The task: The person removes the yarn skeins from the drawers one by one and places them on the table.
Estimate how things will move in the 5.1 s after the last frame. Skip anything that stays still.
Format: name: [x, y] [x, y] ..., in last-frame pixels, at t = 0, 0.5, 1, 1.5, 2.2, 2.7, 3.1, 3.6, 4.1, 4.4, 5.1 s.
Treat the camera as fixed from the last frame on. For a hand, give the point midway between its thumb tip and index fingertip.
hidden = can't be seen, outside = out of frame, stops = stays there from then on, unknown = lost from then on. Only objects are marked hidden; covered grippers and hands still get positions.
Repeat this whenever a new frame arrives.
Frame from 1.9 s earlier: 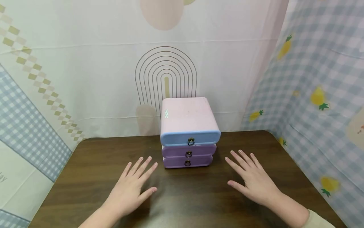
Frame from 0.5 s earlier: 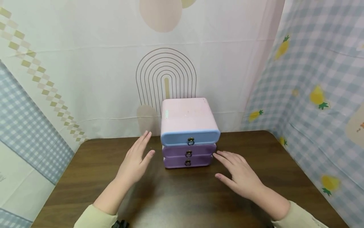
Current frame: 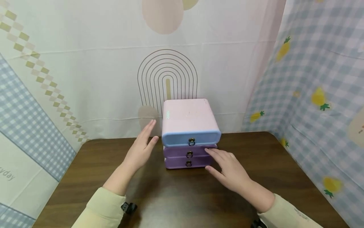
light blue drawer: [192, 139] [192, 139] [192, 139] [192, 139] [192, 139] [191, 138] [192, 140] [193, 150] [195, 161] [196, 164] [196, 164]
left hand: [158, 128] [161, 120] [166, 119] unknown
right hand: [207, 158] [201, 153] [197, 150] [194, 149] [191, 147] [191, 147] [191, 150] [193, 160] [194, 171] [197, 175] [199, 179]

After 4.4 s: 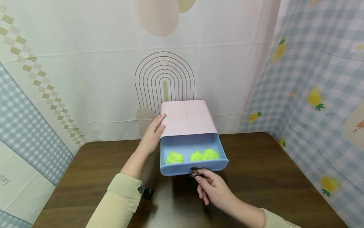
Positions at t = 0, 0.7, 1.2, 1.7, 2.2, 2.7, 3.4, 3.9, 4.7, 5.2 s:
long neon green yarn skein: [204, 156] [204, 156] [204, 156] [204, 156] [204, 156] [204, 156] [204, 156] [203, 156] [203, 151] [214, 138]
right hand: [195, 176] [196, 180] [202, 178] [216, 162] [216, 152] [211, 148] [208, 156] [209, 157] [209, 152] [220, 140]

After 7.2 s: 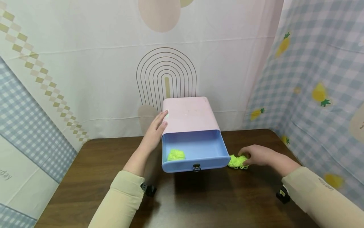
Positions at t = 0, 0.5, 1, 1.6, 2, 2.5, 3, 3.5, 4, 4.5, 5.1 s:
small neon green yarn ball: [176, 155] [176, 155] [176, 155] [176, 155] [176, 155] [176, 155] [176, 155] [176, 155] [175, 155] [174, 154] [187, 142]
right hand: [242, 161] [242, 152] [235, 134] [219, 136] [209, 142] [189, 150] [181, 154] [175, 157] [177, 156] [176, 155] [189, 142]

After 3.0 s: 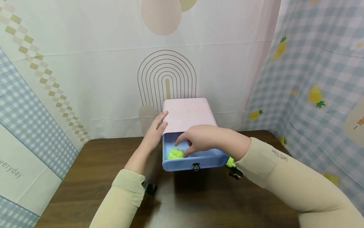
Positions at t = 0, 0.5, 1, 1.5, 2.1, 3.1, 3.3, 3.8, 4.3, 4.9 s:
small neon green yarn ball: [176, 154] [176, 154] [175, 154] [175, 152] [187, 141] [250, 144] [254, 153] [258, 163] [254, 162] [252, 161]
right hand: [181, 153] [176, 155] [177, 155] [176, 154] [189, 141] [249, 147] [253, 155] [259, 164] [256, 162] [254, 158]

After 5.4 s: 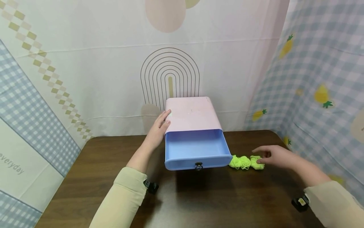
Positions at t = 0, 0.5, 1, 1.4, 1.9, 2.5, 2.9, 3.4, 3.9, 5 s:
light blue drawer: [198, 161] [198, 161] [198, 161] [198, 161] [198, 161] [198, 161] [198, 161] [198, 160] [197, 153] [194, 135]
right hand: [255, 157] [246, 163] [240, 170] [224, 174] [209, 175] [200, 174] [198, 172] [198, 170] [197, 163] [193, 144]

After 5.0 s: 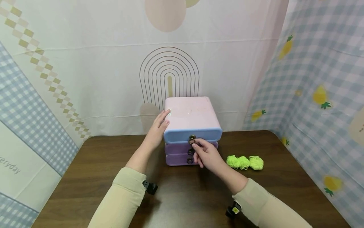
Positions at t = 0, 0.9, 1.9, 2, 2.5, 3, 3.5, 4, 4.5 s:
purple drawer: [190, 148] [190, 148] [190, 148] [190, 148] [191, 147] [191, 148] [192, 148] [192, 152] [193, 159]
right hand: [192, 144] [198, 156] [195, 157] [195, 157] [192, 156] [191, 156] [191, 156] [192, 160] [193, 167]

